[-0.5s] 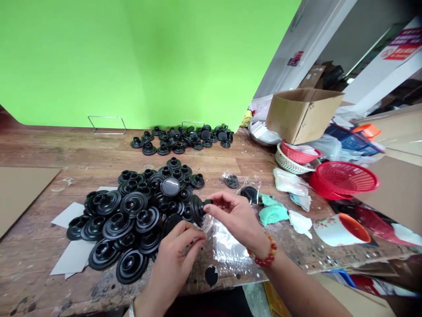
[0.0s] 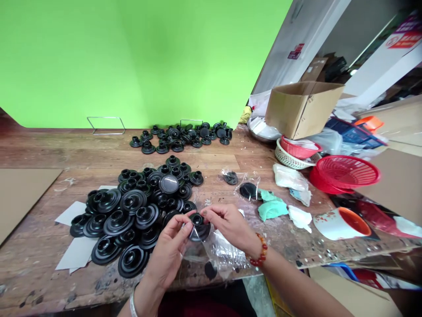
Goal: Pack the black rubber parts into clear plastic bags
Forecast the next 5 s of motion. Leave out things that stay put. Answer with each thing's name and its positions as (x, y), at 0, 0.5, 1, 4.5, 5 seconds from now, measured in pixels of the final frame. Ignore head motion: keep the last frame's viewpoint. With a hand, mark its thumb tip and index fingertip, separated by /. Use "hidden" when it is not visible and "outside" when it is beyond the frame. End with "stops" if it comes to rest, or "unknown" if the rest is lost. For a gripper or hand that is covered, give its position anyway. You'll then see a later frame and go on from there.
black rubber part: (198, 226) (194, 232) (193, 254) (237, 186) (237, 186)
clear plastic bag: (208, 247) (203, 264) (193, 265) (238, 184) (238, 184)
left hand: (192, 222)/(191, 226) (189, 225)/(186, 228) (190, 242)/(186, 248) (122, 259)/(126, 249) unknown
right hand: (201, 213)/(199, 223) (204, 218)/(206, 221) (202, 235)/(199, 239) (208, 250)/(201, 253) (226, 240)/(226, 237)

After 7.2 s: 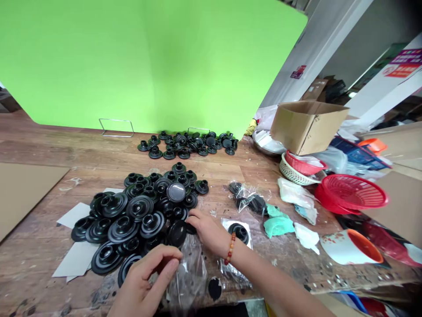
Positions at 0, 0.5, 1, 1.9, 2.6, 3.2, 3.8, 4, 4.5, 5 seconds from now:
black rubber part: (191, 224) (193, 235) (209, 224) (199, 252) (192, 274) (225, 199) (229, 191) stops
clear plastic bag: (187, 275) (204, 262) (202, 262) (195, 287) (187, 298) (227, 199) (231, 191) stops
clear plastic bag: hidden hidden hidden hidden hidden hidden (234, 249) (234, 250) (200, 265) (190, 280)
left hand: (178, 261)/(183, 264) (196, 261)/(203, 264) (196, 262)/(202, 265) (190, 247)/(189, 252) (186, 250)/(183, 258) (192, 262)/(194, 259) (205, 268)/(209, 272) (205, 263)/(207, 267) (198, 254)/(199, 248) (188, 259)/(184, 279)
right hand: (195, 225)/(185, 224) (202, 230)/(204, 228) (213, 214)/(215, 222) (198, 238)/(198, 250) (196, 257)/(203, 261) (236, 194)/(235, 199) (229, 256)/(233, 253) (235, 249)/(233, 255) (197, 301)/(195, 300) (188, 260)/(190, 270)

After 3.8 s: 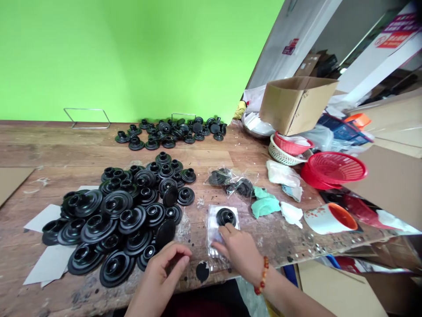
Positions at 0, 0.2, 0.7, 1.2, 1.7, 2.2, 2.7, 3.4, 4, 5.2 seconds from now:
black rubber part: (186, 195) (186, 195) (186, 195) (186, 195) (186, 195) (187, 202) (185, 222) (181, 246) (178, 248) (181, 261)
clear plastic bag: (221, 233) (221, 234) (181, 256) (171, 271) (169, 281) (182, 265) (182, 273) (179, 282) (181, 283) (190, 267)
left hand: (188, 257)/(192, 259) (188, 252)/(191, 255) (178, 246)/(181, 238) (167, 252)/(164, 271) (143, 253)/(140, 269) (166, 255)/(168, 259) (180, 250)/(185, 254) (174, 237)/(171, 243) (165, 242)/(165, 245) (173, 277)/(179, 285)
right hand: (216, 240)/(220, 238) (221, 234)/(220, 239) (175, 291)/(175, 289) (166, 253)/(170, 262) (172, 227)/(190, 255) (192, 200)/(180, 199) (183, 224)/(188, 218) (187, 241)/(189, 243) (186, 243)/(185, 242) (199, 285)/(198, 287)

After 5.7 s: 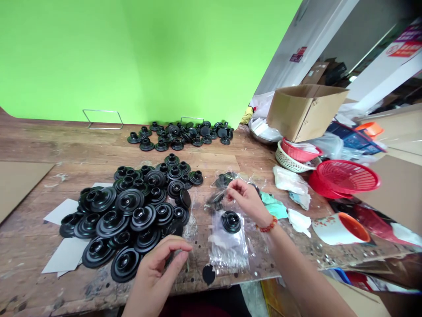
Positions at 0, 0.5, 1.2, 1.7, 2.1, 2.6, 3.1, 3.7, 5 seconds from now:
black rubber part: (216, 199) (218, 189) stops
clear plastic bag: (217, 200) (222, 187) stops
black rubber part: (184, 199) (184, 199) (184, 199) (184, 199) (184, 199) (184, 199) (187, 198) (196, 232) (189, 260)
clear plastic bag: hidden (226, 241) (219, 234) (193, 248) (180, 261) (181, 276) (191, 266) (188, 266) (177, 293)
left hand: (184, 252)/(189, 251) (200, 254)/(205, 258) (194, 248)/(199, 250) (182, 245)/(187, 244) (180, 246)/(179, 251) (152, 248)/(153, 272) (181, 254)/(183, 262) (183, 247)/(183, 251) (180, 245)/(177, 255)
right hand: (224, 194)/(226, 198) (221, 234)/(223, 230) (228, 226)/(221, 228) (186, 261)/(184, 235) (183, 242)/(183, 253) (188, 226)/(200, 253) (190, 195)/(189, 199) (198, 221)/(203, 222) (198, 235)/(197, 236)

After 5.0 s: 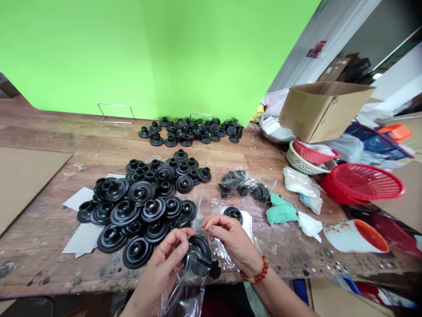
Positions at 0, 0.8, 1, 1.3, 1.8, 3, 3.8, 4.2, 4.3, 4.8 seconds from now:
black rubber part: (197, 254) (192, 243) (192, 243) (190, 249) (179, 245) (256, 193) stops
clear plastic bag: (187, 284) (184, 281) (184, 282) (183, 281) (165, 269) (253, 191) (255, 194) stops
left hand: (190, 238)/(187, 247) (185, 233)/(181, 240) (185, 233)/(182, 240) (185, 233)/(182, 237) (172, 219)/(168, 223) (193, 159)/(191, 152) (191, 168)/(191, 164) (198, 174)/(199, 166) (205, 180)/(209, 170) (207, 188)/(208, 181)
right hand: (207, 230)/(206, 230) (201, 248)/(202, 236) (201, 242)/(202, 244) (201, 237)/(202, 242) (190, 241)/(194, 244) (246, 200)/(242, 201) (256, 210)/(254, 203) (274, 226)/(275, 219) (276, 225)/(274, 220) (275, 224)/(268, 221)

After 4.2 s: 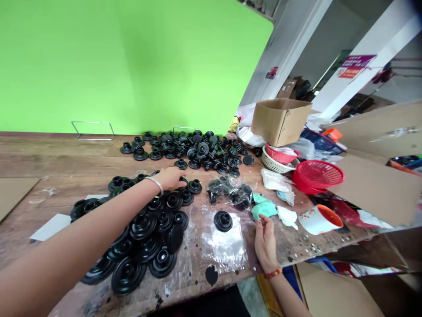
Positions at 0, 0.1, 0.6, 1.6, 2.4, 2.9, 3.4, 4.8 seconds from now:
black rubber part: (175, 239) (175, 239) (175, 239) (175, 239) (175, 239) (175, 239) (175, 239) (189, 237)
clear plastic bag: (226, 242) (226, 242) (226, 242) (226, 246) (227, 239) (199, 257) (179, 304) (192, 299)
left hand: (186, 183)/(187, 176) (194, 188)/(196, 179) (197, 196)/(197, 189) (196, 292)/(200, 301) (194, 263)/(203, 268) (190, 256)/(193, 259) (177, 268)/(175, 290) (195, 285)/(200, 293)
right hand: (259, 222)/(259, 216) (260, 221)/(259, 217) (259, 219)/(254, 219) (231, 231)/(226, 237) (231, 226)/(227, 233) (190, 276)/(187, 250) (188, 267)/(188, 289) (195, 234)/(196, 231)

